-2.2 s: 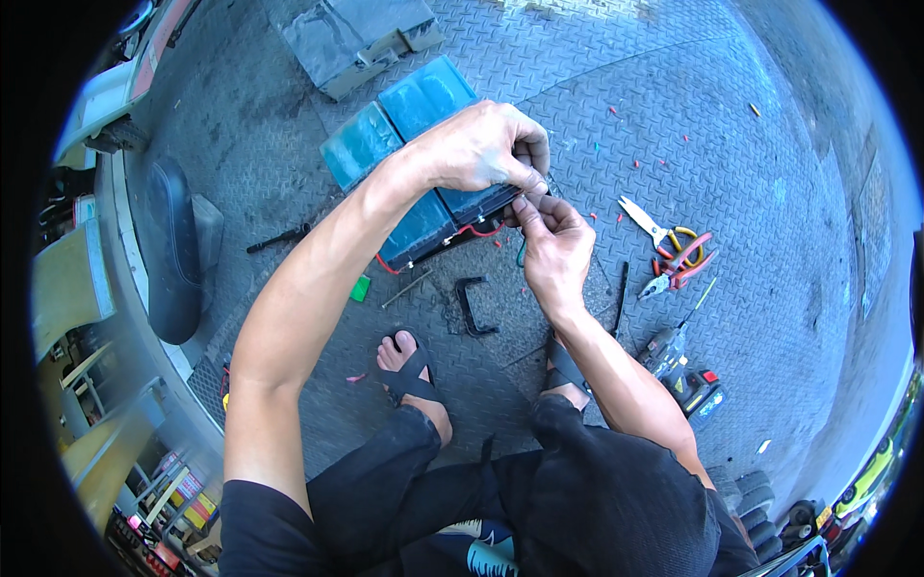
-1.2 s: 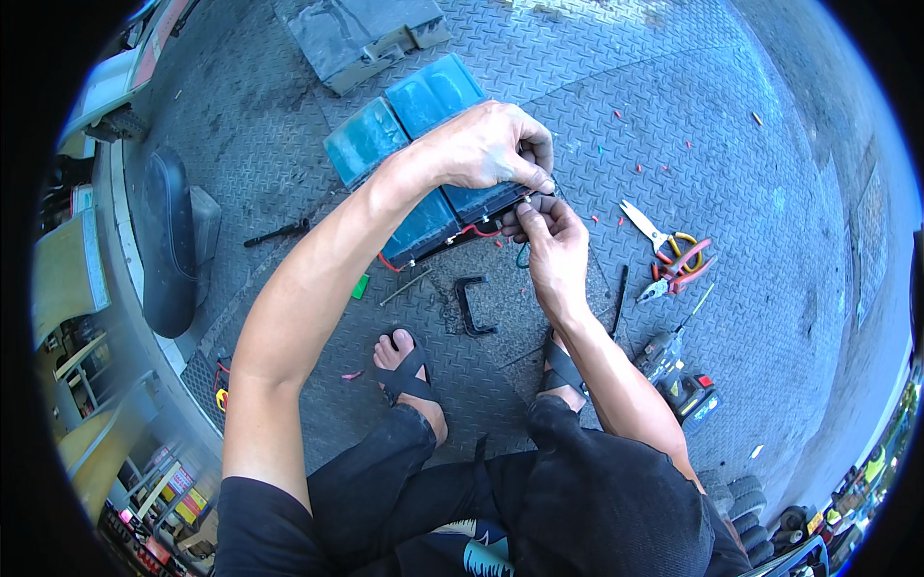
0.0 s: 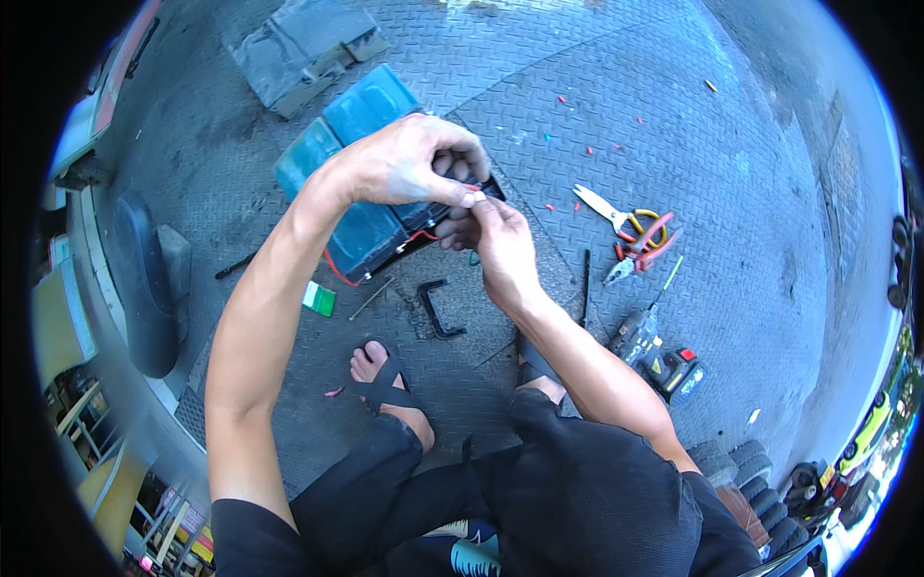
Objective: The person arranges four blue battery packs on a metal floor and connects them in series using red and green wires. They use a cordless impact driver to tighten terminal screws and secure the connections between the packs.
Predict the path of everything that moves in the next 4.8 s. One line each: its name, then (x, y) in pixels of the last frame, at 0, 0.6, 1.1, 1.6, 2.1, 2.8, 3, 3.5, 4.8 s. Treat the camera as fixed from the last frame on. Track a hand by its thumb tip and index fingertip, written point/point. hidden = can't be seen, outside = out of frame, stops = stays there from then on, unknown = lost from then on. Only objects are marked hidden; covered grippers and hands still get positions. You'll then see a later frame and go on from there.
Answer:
cordless impact driver: (650, 353) (647, 351) (681, 377) (589, 367) (571, 354) (555, 350) (551, 349) (537, 353) (543, 350)
red-handled pliers: (634, 260) (634, 260) (626, 227) (623, 220) stops
long red wire: (471, 188) (473, 187) (477, 173) (390, 178) stops
left hand: (468, 195)/(471, 178) (479, 177)/(473, 167) (466, 168)/(477, 170) (462, 178)/(476, 165) (477, 264)/(475, 142) unknown
right hand: (475, 193)/(454, 207) (648, 360)/(673, 328) (651, 385)/(662, 353) (571, 371)/(562, 340) (554, 355)/(541, 328) (535, 352)/(524, 326) (533, 351)/(519, 326) (532, 352)/(519, 324) (510, 354)/(515, 313)

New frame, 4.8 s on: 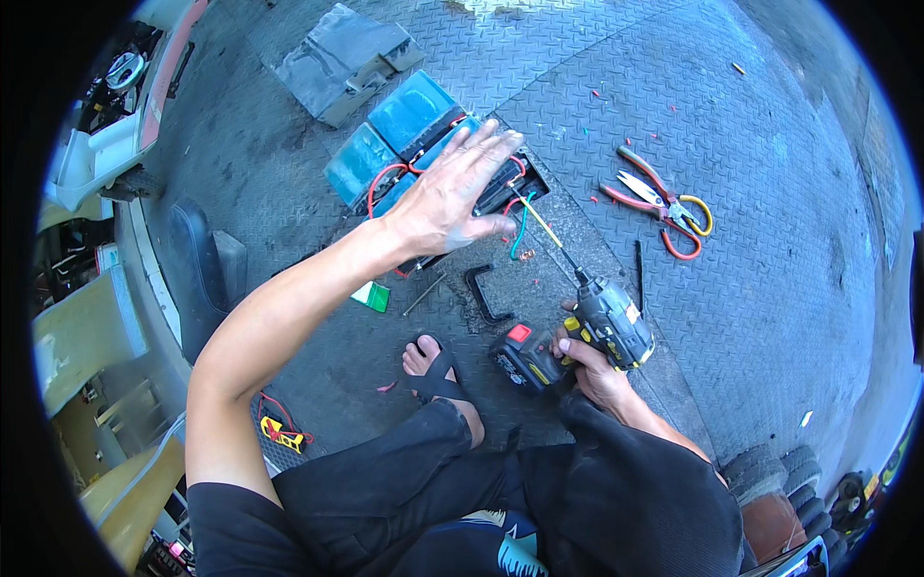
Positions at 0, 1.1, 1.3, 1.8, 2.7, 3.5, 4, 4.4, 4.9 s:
cordless impact driver: (589, 336) (683, 318) (668, 316) stops
green wire: (521, 226) (521, 226) (521, 226) (521, 226) (525, 202) (517, 197) stops
left hand: (508, 229)/(518, 138) (476, 211)/(488, 218) (478, 218)/(495, 214) (481, 217)/(493, 213) (482, 225)/(496, 227) (497, 235)/(491, 237) (498, 231)/(488, 230) (494, 227)/(485, 227) (494, 220)/(493, 225)
right hand: (559, 345)/(564, 306) (684, 335)/(706, 295) (677, 305)/(688, 274) (536, 277)/(531, 250) (536, 230)/(537, 216) (500, 238)/(499, 226) (495, 236)/(503, 230) (496, 232)/(514, 234) (498, 230)/(511, 227)

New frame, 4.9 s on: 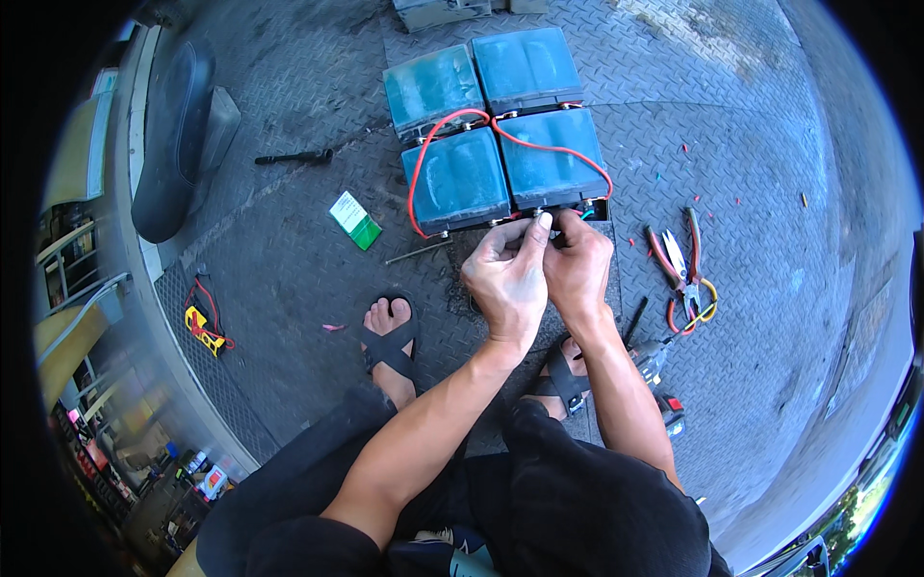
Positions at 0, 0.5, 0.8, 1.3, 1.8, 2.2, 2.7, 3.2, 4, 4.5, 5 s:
left hand: (542, 220)/(535, 222) (534, 219)/(549, 215) (512, 226)/(542, 216) (513, 225)/(532, 227) (526, 219)/(537, 237) (524, 218)/(535, 235) (521, 219)/(541, 234) (520, 221)/(536, 224) (517, 216)/(532, 229) (524, 223)/(528, 223) (528, 232)/(526, 231)
right hand: (535, 227)/(549, 231) (550, 234)/(556, 223) (540, 224)/(550, 220) (547, 212)/(540, 227) (540, 210)/(533, 226) (540, 214)/(534, 223) (549, 210)/(535, 233) (544, 211)/(533, 228) (549, 211)/(537, 222) (534, 217)/(537, 217) (539, 215)/(544, 217)

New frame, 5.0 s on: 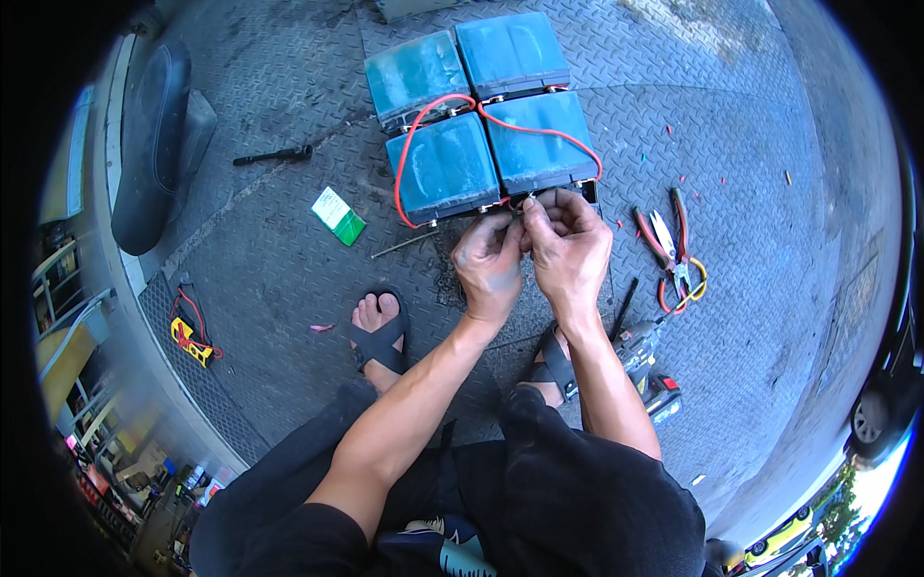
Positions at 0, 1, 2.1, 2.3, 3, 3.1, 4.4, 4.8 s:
cordless impact driver: (642, 366) (642, 366) (642, 366) (642, 366) (626, 370) (617, 365) (602, 346) (600, 344)
green wire: hidden (572, 197) (556, 214) (547, 216) stops
left hand: (516, 218)/(513, 217) (509, 211)/(516, 208) (514, 220)/(510, 217) (544, 250)/(545, 252) (574, 269)/(582, 268) (558, 268)/(561, 268) (564, 263)/(562, 252) (568, 266)/(565, 255)
right hand: (527, 200)/(531, 203) (535, 195)/(519, 213) (638, 315)/(646, 298) (641, 396)/(668, 358) (609, 367)/(616, 328) (604, 359)/(605, 322) (601, 337)/(603, 308) (603, 335)/(606, 307)

